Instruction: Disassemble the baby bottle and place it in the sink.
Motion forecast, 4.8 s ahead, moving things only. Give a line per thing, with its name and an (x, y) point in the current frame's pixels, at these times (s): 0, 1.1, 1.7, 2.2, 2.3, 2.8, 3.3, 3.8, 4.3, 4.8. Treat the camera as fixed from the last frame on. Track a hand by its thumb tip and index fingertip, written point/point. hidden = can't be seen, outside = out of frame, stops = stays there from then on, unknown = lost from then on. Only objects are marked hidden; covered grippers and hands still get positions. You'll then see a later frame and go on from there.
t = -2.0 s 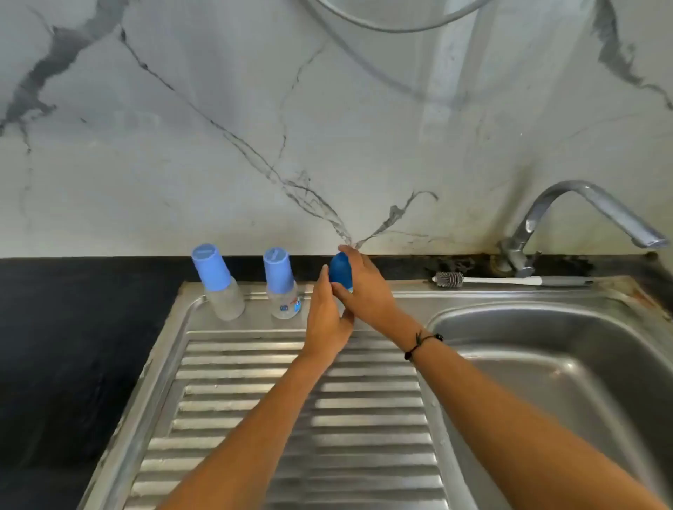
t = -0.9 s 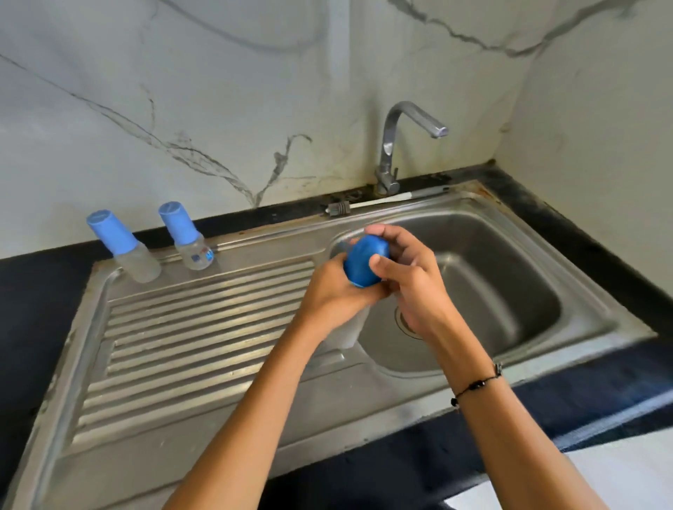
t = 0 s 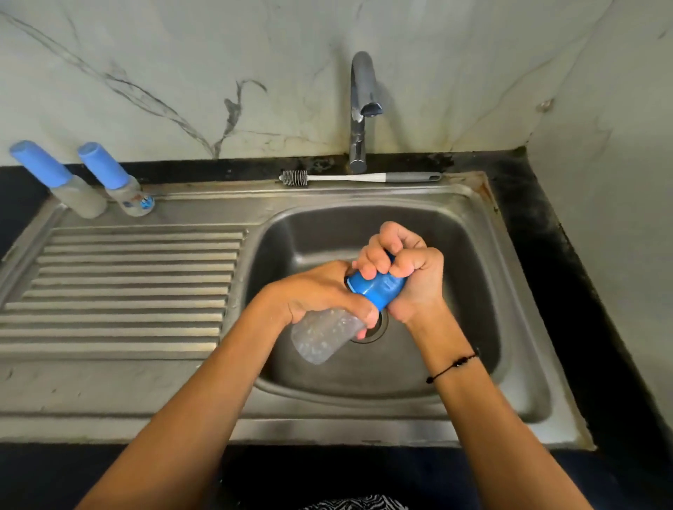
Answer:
clear baby bottle body: (325, 333) (340, 331) (358, 304) (357, 304) (361, 295) (368, 289) (369, 291) (351, 300) (338, 330) (333, 327)
dark blue bottle cap: (380, 284) (387, 275) (374, 298) (364, 317) stops
light blue screw ring: hidden (341, 294) (359, 279) (366, 260) (372, 253) (388, 251) (381, 250) (390, 260) (378, 283) (373, 289)
clear bottle nipple: hidden (343, 280) (369, 267) (375, 245) (380, 239) (400, 239) (396, 238) (401, 245) (388, 270) (383, 275)
left hand: (378, 322)/(378, 308) (362, 303)/(354, 303) (374, 308)/(343, 277) (362, 269)/(378, 276) (347, 260)/(379, 270) (349, 265)/(353, 267) (362, 279)/(362, 270) (359, 298)/(349, 289) (346, 341)/(328, 316) (339, 325)/(327, 310)
right hand: (396, 280)/(401, 258) (378, 280)/(393, 266) (355, 279)/(357, 278) (369, 255)/(354, 251) (376, 247)/(361, 249) (391, 247)/(384, 247) (384, 248)/(377, 245) (392, 251)/(386, 249) (378, 269)/(373, 275) (372, 273)/(370, 281)

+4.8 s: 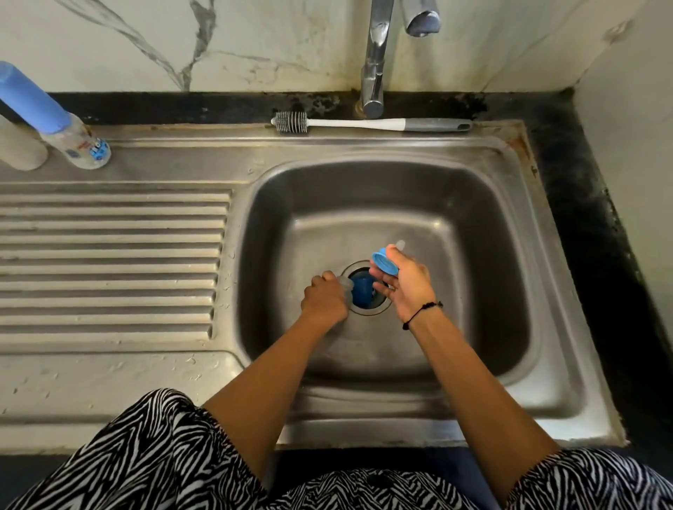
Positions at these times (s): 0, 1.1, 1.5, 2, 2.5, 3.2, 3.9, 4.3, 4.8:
light blue screw ring: (386, 263) (357, 256) (359, 269) (367, 268) (354, 266) (379, 260) (393, 301) (397, 312) (405, 316)
clear bottle nipple: (399, 247) (380, 247) (380, 250) (380, 253) (363, 249) (354, 270) (375, 322) (382, 340) (377, 334)
left hand: (344, 300)/(330, 281) (356, 227)/(366, 258) (355, 230)/(370, 267) (368, 238)/(384, 274) (360, 233)/(363, 271) (358, 241)/(371, 256) (376, 307)/(373, 299) (376, 314)/(376, 298) (379, 303)/(376, 292)
right hand: (386, 247)/(382, 253) (375, 243)/(369, 246) (374, 275)/(363, 277) (382, 248)/(368, 239) (381, 286)/(369, 274) (357, 277)/(368, 240) (389, 303)/(399, 291) (400, 307)/(403, 298) (408, 309)/(410, 306)

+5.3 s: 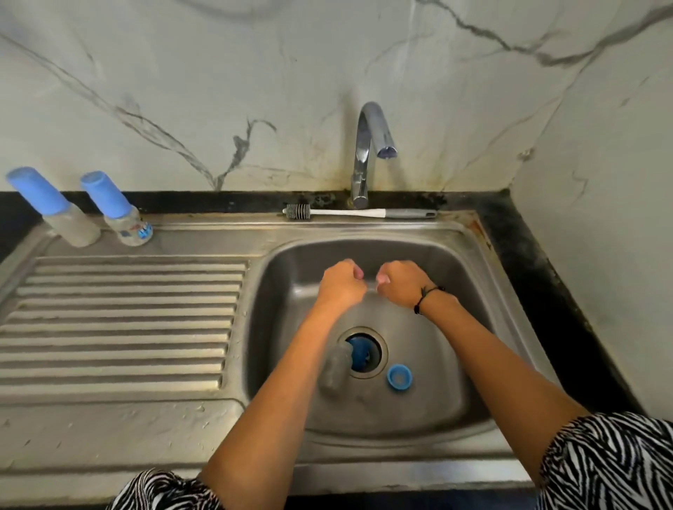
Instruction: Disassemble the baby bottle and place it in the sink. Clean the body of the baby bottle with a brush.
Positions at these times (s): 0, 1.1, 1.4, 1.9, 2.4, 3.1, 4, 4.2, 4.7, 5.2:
clear baby bottle body: (336, 368) (336, 368) (336, 368) (336, 359) (330, 342) (303, 312) (304, 316) (326, 318) (301, 308) (289, 282)
white and grey bottle brush: (361, 212) (368, 238) (381, 302) (385, 344) (384, 331) (407, 310) (433, 306) (424, 321) (386, 354) (380, 333)
left hand: (356, 282)/(363, 278) (352, 255)/(356, 255) (343, 332)/(342, 330) (343, 350)/(324, 349) (345, 349)/(320, 343) (304, 320)/(295, 306) (292, 312)/(293, 298) (313, 307)/(313, 287) (266, 292)/(307, 288) (284, 271)/(302, 257)
right hand: (382, 283)/(385, 290) (378, 241)/(377, 233) (384, 307)/(384, 295) (372, 340)/(380, 338) (373, 326)/(377, 335) (396, 303)/(405, 317) (398, 301)/(419, 311) (378, 319)/(393, 319) (362, 340)/(387, 376) (356, 319)/(387, 348)

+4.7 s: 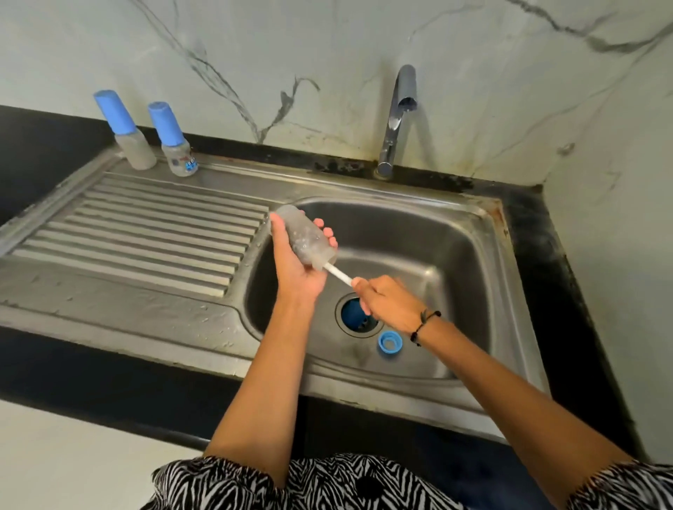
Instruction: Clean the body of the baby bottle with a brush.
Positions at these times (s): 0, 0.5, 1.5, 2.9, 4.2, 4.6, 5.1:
clear baby bottle body: (304, 237) (298, 209) (326, 189) (287, 173) (249, 149) (281, 159) (271, 166)
white and grey bottle brush: (373, 295) (370, 273) (390, 254) (350, 261) (333, 246) (354, 246) (350, 256)
left hand: (275, 212)/(312, 218) (294, 196)/(313, 188) (322, 186)/(334, 186) (297, 166)/(313, 165) (293, 159)/(298, 144) (315, 174)/(295, 165) (316, 175)/(310, 185)
right hand: (353, 275)/(369, 312) (351, 254)/(373, 285) (374, 234)/(384, 265) (344, 236)/(352, 276) (328, 225)/(333, 263) (340, 229)/(351, 252) (338, 240)/(351, 271)

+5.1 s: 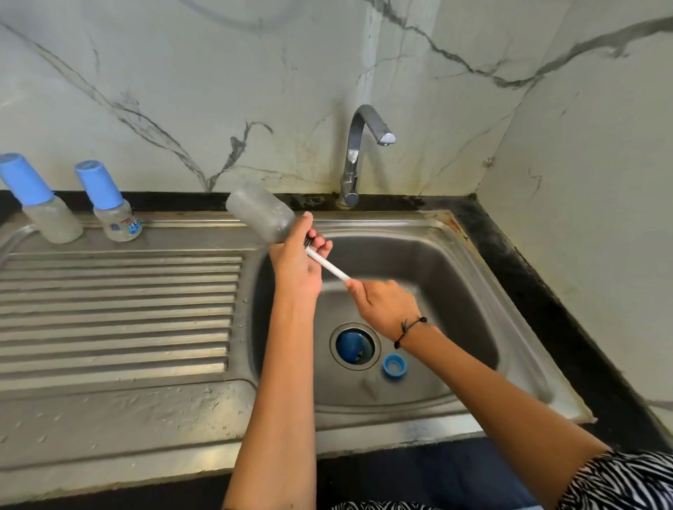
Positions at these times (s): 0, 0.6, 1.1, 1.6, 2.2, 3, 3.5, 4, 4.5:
clear baby bottle body: (265, 215) (267, 208) (290, 209) (298, 191) (306, 197) (269, 224) (268, 233) (279, 231) (286, 225)
white and grey bottle brush: (362, 289) (360, 290) (360, 293) (365, 273) (365, 272) (347, 292) (346, 298) (353, 284) (359, 280)
left hand: (312, 216)/(311, 227) (309, 216)/(309, 219) (315, 215)/(322, 209) (332, 215)/(312, 196) (313, 208)/(313, 200) (269, 211)/(286, 215) (255, 216)/(284, 213) (265, 214)/(285, 210) (263, 216)/(287, 206)
right hand: (346, 277)/(366, 305) (343, 276)/(365, 305) (351, 278)/(368, 311) (352, 252)/(364, 289) (351, 251)/(364, 288) (327, 278)/(353, 308) (326, 281)/(355, 311) (334, 269)/(361, 300) (337, 262)/(364, 293)

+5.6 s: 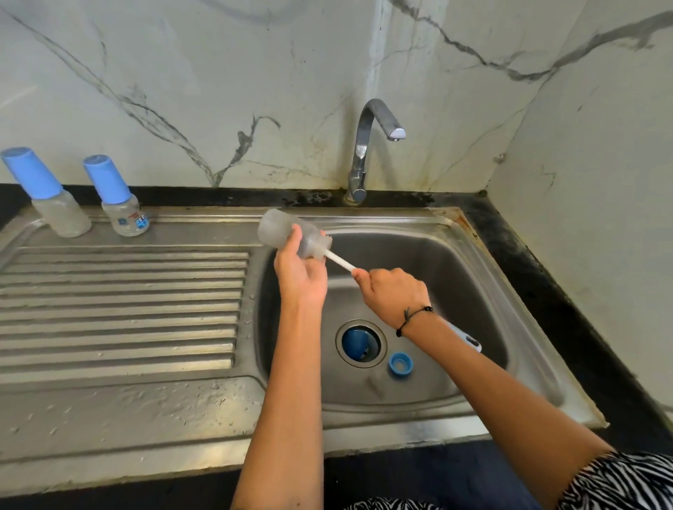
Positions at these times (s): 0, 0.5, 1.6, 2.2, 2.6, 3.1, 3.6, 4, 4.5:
clear baby bottle body: (294, 233) (281, 234) (244, 242) (267, 222) (269, 224) (258, 235) (269, 233) (287, 225) (272, 236)
white and grey bottle brush: (380, 287) (384, 301) (400, 279) (394, 277) (393, 282) (383, 311) (389, 292) (399, 278) (397, 302)
left hand: (295, 226)/(298, 222) (296, 226)/(286, 226) (273, 231)/(251, 243) (297, 229)/(277, 222) (302, 231)/(280, 223) (280, 238)/(279, 238) (302, 227)/(286, 233) (318, 232)/(314, 225) (300, 232)/(298, 229)
right hand: (352, 266)/(373, 291) (355, 282)/(373, 305) (384, 263)/(396, 280) (365, 254)/(381, 278) (364, 256)/(380, 281) (353, 283)/(365, 303) (360, 265)/(373, 288) (368, 251)/(377, 273) (369, 274)/(382, 303)

